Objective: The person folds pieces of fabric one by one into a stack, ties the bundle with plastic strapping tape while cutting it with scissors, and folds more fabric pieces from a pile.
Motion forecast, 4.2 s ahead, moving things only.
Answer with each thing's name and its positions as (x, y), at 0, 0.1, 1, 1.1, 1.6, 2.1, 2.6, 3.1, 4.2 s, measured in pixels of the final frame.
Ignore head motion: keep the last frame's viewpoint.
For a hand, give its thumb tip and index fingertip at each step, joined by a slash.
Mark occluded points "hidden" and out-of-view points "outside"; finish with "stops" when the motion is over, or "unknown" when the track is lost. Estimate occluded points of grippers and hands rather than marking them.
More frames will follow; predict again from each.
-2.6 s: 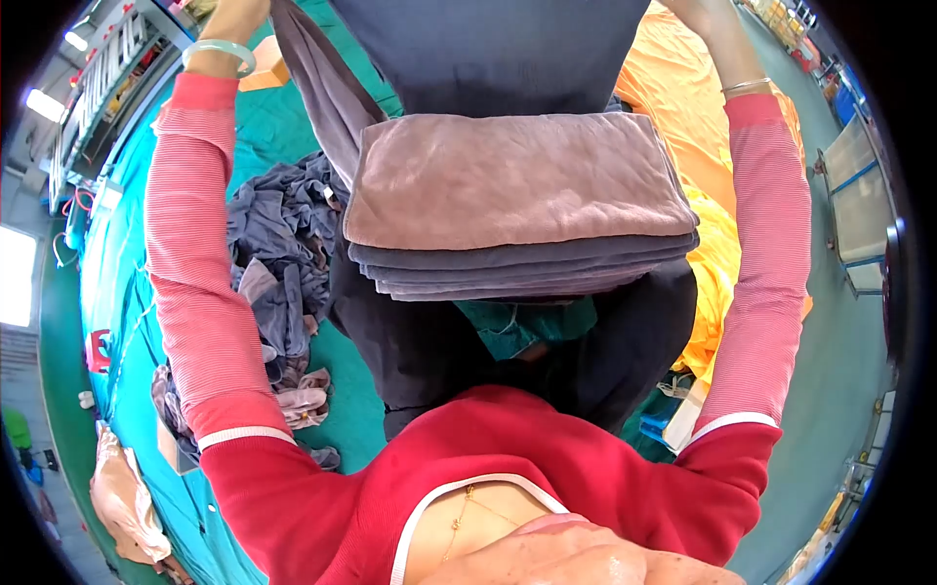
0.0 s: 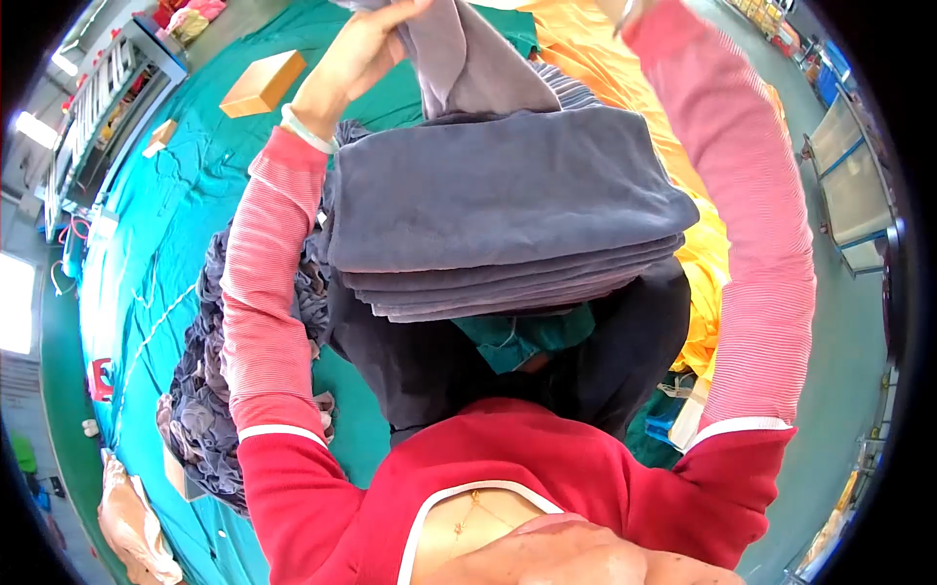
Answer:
mauve-gray towel: hidden (475, 58) (468, 47) (469, 52) (487, 48) (529, 157) (510, 132) (544, 209) (529, 210)

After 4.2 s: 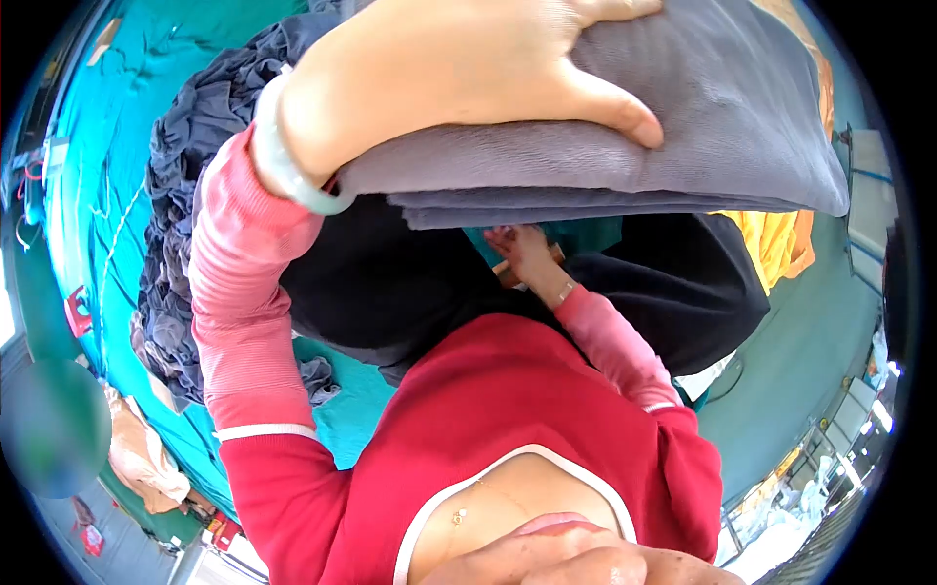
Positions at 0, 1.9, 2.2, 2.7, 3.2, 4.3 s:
mauve-gray towel: (644, 110) (727, 29) (727, 29) (652, 40) (686, 88) (686, 88)
white plastic strapping tape: hidden (512, 55) (490, 42) (461, 2) outside (740, 396)
left hand: (647, 130)/outside (507, 64)/(506, 61) (499, 70)/(508, 59) outside/(498, 1) unknown
right hand: (507, 214)/(499, 220) (705, 47)/(710, 55) (703, 44)/(707, 53) (719, 77)/(730, 100) (762, 255)/(751, 270) (791, 494)/(780, 493)

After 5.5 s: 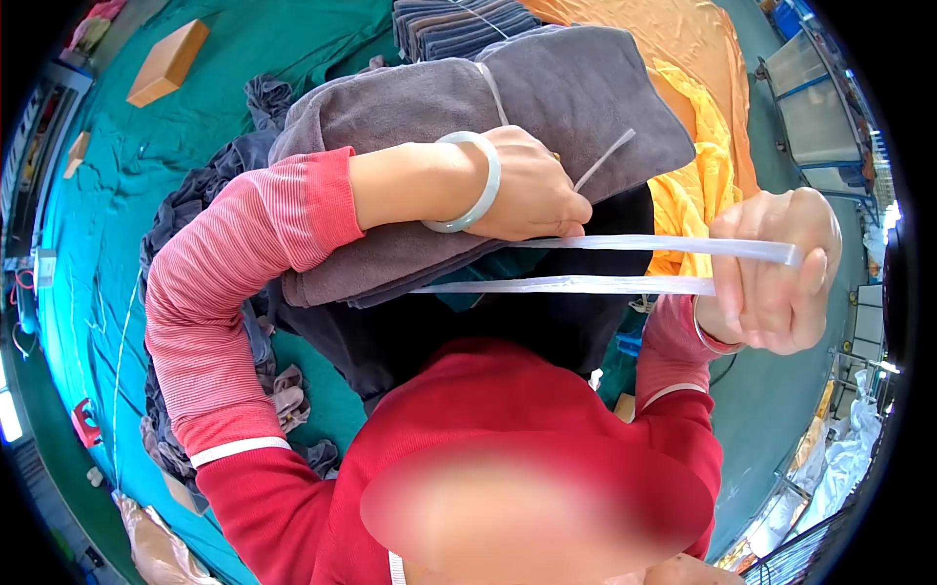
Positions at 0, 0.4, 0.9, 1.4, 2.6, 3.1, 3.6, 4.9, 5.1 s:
mauve-gray towel: (490, 117) (490, 117) (490, 117) (490, 117) (490, 117) (490, 117) (490, 117) (500, 180) (501, 190)
stack of folded towels: (476, 175) (476, 175) (476, 175) (476, 175) (476, 175) (476, 175) (476, 175) (509, 199) (507, 206)
white plastic strapping tape: (674, 246) (683, 216) (511, 153) (509, 131) (486, 187) (486, 123) (460, 126) (453, 184) (461, 186)
left hand: (569, 230)/(559, 215) (570, 257)/(554, 239) (555, 236)/(550, 229) (582, 201)/(577, 215) (550, 194)/(520, 169) (534, 161)/(493, 133) (559, 178)/(514, 180) (486, 152)/(480, 148) (506, 156)/(489, 148)
right hand: (827, 261)/(778, 284) (818, 225)/(790, 227) (685, 149)/(667, 136) (570, 229)/(575, 235) (557, 217)/(568, 224) (584, 209)/(568, 232) (571, 227)/(572, 243) (550, 234)/(550, 217) (555, 237)/(552, 221)

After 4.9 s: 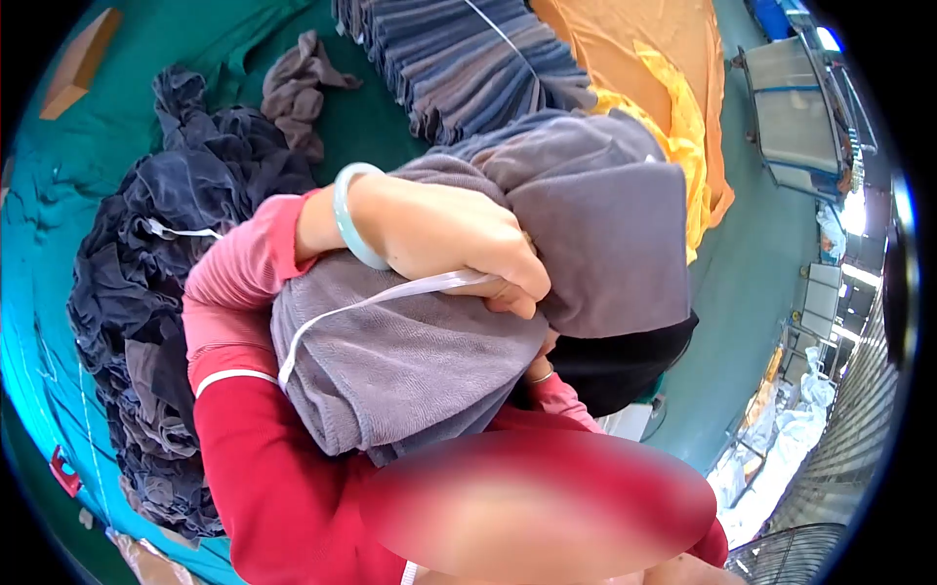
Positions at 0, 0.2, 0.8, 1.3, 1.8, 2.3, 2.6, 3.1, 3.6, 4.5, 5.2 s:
mauve-gray towel: (505, 307) (504, 316) (539, 260) (564, 221) (555, 216) (665, 339) (666, 363) stops
stack of folded towels: (498, 285) (496, 298) (488, 293) (470, 272) (455, 264) (522, 329) stops
white plastic strapping tape: (432, 284) (441, 281) (436, 130) (436, 115) (409, 113) (522, 285) (569, 379) (577, 344) (547, 328) (543, 341) (511, 326)
left hand: (506, 316)/(493, 296) (541, 339)/(511, 306) (574, 276)/(522, 269) (551, 196)/(491, 203) (570, 165)/(495, 170) (561, 310)/(523, 307) (640, 400)/(635, 387) (562, 324)/(584, 304) (600, 305)/(596, 288) (575, 332)/(576, 303) (525, 328)/(526, 323)
right hand: (540, 311)/(538, 284) (543, 310)/(538, 286) (514, 293)/(509, 294) (500, 300)/(499, 302) (525, 267)/(534, 264) (589, 340)/(584, 359) (585, 349)/(590, 333) (627, 338)/(594, 400) (582, 307)/(612, 293) (577, 325)/(564, 323) (535, 285)/(524, 296)

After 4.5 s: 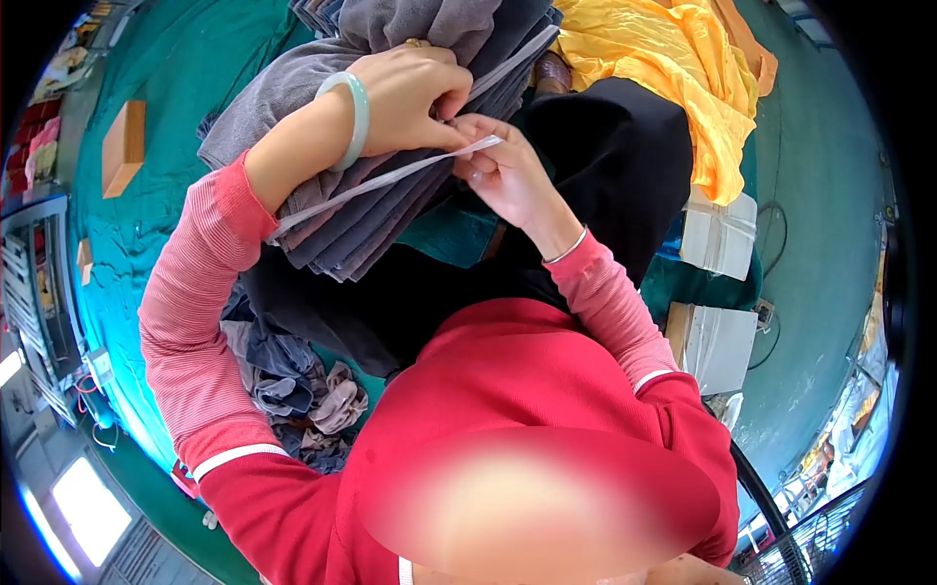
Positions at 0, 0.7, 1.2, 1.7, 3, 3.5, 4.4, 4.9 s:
mauve-gray towel: (351, 47) (351, 47) (422, 39) (387, 38) (320, 90) (320, 90) hidden hidden
stack of folded towels: (388, 139) (388, 139) (447, 107) (429, 84) (356, 143) (356, 143) (353, 191) (360, 137)
white plastic strapping tape: (439, 158) (452, 174) (529, 201) (529, 201) (438, 264) (458, 294) (281, 209) (303, 189)
black-handled scissors: hidden hidden hidden (599, 192) (505, 221) (494, 205) hidden hidden
left hand: (460, 135)/(431, 105) (397, 144)/(387, 137) (431, 160)/(493, 124) (441, 145)/(451, 139) (501, 389)/(471, 363) (503, 432)/(471, 395) (229, 176)/(202, 172) (206, 131)/(191, 131)
right hand: (466, 131)/(445, 132) (482, 139)/(491, 160) (734, 174)/(736, 143) (602, 211)/(611, 203) (555, 230)/(514, 252) (515, 209)/(508, 234) (686, 189)/(691, 173) (418, 155)/(426, 124)

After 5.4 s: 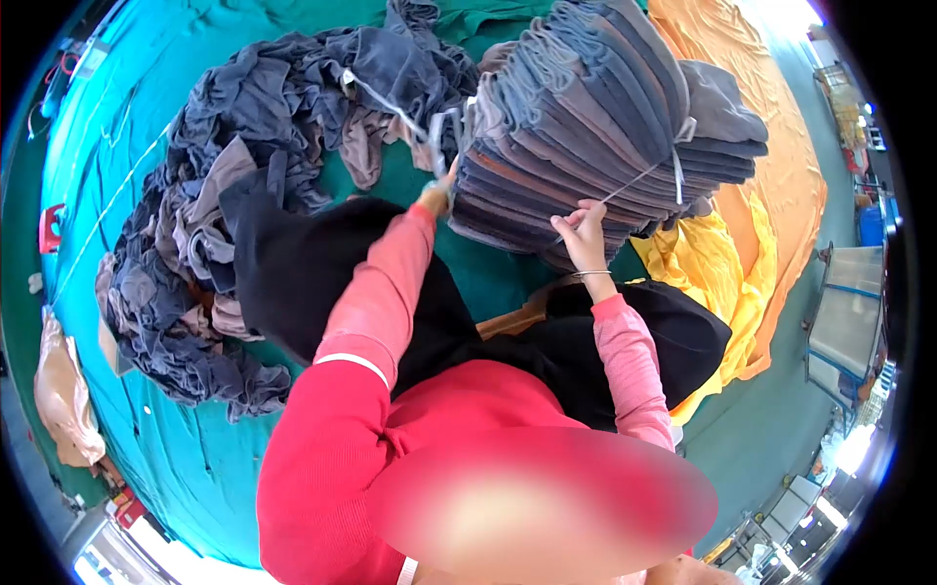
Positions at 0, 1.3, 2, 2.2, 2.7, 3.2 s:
stack of folded towels: (586, 146) (712, 99) (644, 137) (585, 167) stops
white plastic strapping tape: (436, 143) (557, 148) (428, 190) (444, 194) (323, 240) (470, 77)
left hand: (458, 165)/(463, 164) (629, 141)/(647, 181) (431, 138)/(433, 148) (417, 143)/(436, 146) (57, 206)/(66, 176) (398, 142)/(430, 101)
right hand: (554, 218)/(581, 204) (751, 57)/(760, 54) (649, 139)/(653, 103) (527, 157)/(504, 97) (359, 44)/(399, 94) unknown

